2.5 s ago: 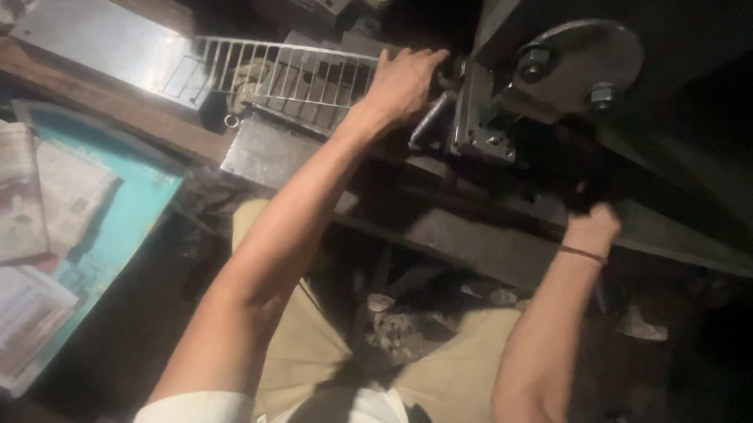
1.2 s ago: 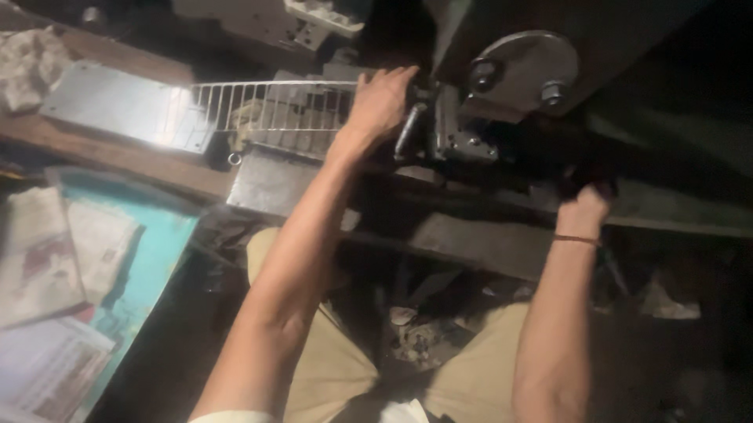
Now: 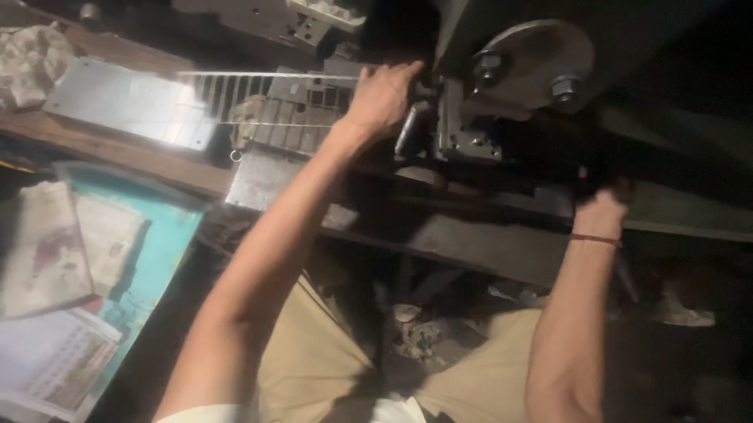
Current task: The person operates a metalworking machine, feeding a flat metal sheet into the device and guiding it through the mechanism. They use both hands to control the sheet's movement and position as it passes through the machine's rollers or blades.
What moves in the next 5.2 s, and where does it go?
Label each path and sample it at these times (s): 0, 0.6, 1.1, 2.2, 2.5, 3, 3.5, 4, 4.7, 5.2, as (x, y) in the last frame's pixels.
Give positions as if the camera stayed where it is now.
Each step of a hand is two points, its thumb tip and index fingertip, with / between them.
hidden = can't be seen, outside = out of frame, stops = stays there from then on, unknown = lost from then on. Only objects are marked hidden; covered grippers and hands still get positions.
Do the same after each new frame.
long metal strip with ladder-like punched section: (312, 100) (305, 105) (305, 110) (298, 105) (297, 106) (303, 107) (300, 110) stops
left hand: (418, 97)/(418, 58) (417, 103)/(410, 58) (420, 107)/(407, 58) (414, 106)/(406, 66) (409, 97)/(407, 58) (395, 97)/(408, 62) (386, 102)/(405, 65) (404, 104)/(405, 63) (408, 106)/(400, 66) (392, 93)/(402, 58)
right hand: (625, 155)/(614, 135) (616, 158)/(606, 133) (606, 157)/(600, 138) (626, 169)/(616, 149) (637, 163)/(621, 141) (611, 167)/(598, 141) (609, 162)/(602, 141) (597, 151)/(589, 132) (615, 167)/(602, 148) (619, 163)/(608, 146)

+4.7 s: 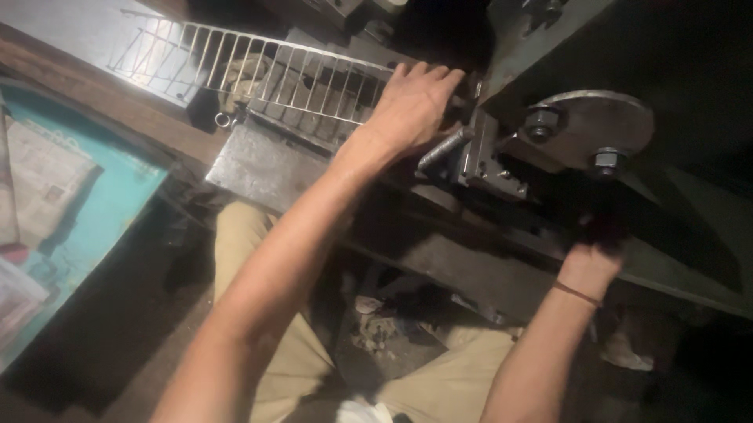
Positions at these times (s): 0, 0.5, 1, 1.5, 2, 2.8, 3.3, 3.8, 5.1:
left hand: (453, 115)/(453, 68) (437, 96)/(456, 60) (432, 98)/(451, 60) (433, 101)/(449, 57) (439, 108)/(453, 66) (441, 101)/(459, 70) (445, 105)/(456, 65) (436, 103)/(455, 63) (434, 98)/(456, 57)
right hand: (633, 217)/(624, 195) (635, 212)/(627, 192) (620, 207)/(612, 187) (618, 200)/(615, 183) (614, 203)/(610, 186) (625, 214)/(618, 191) (643, 214)/(631, 195) (632, 211)/(619, 185) (636, 207)/(631, 185)

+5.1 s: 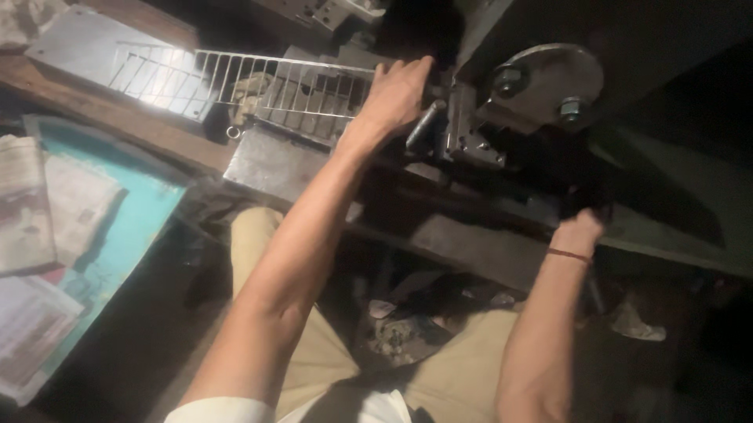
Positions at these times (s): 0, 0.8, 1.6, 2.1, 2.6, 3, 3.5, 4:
left hand: (409, 92)/(426, 54) (438, 112)/(429, 59) (409, 91)/(427, 60) (408, 94)/(425, 63) (412, 97)/(422, 63) (429, 104)/(423, 63) (420, 96)/(422, 62) (417, 95)/(428, 61)
right hand: (611, 184)/(605, 165) (621, 196)/(613, 173) (597, 182)/(592, 165) (605, 183)/(598, 164) (600, 192)/(596, 170) (601, 182)/(598, 164) (597, 192)/(593, 171) (606, 194)/(599, 172)

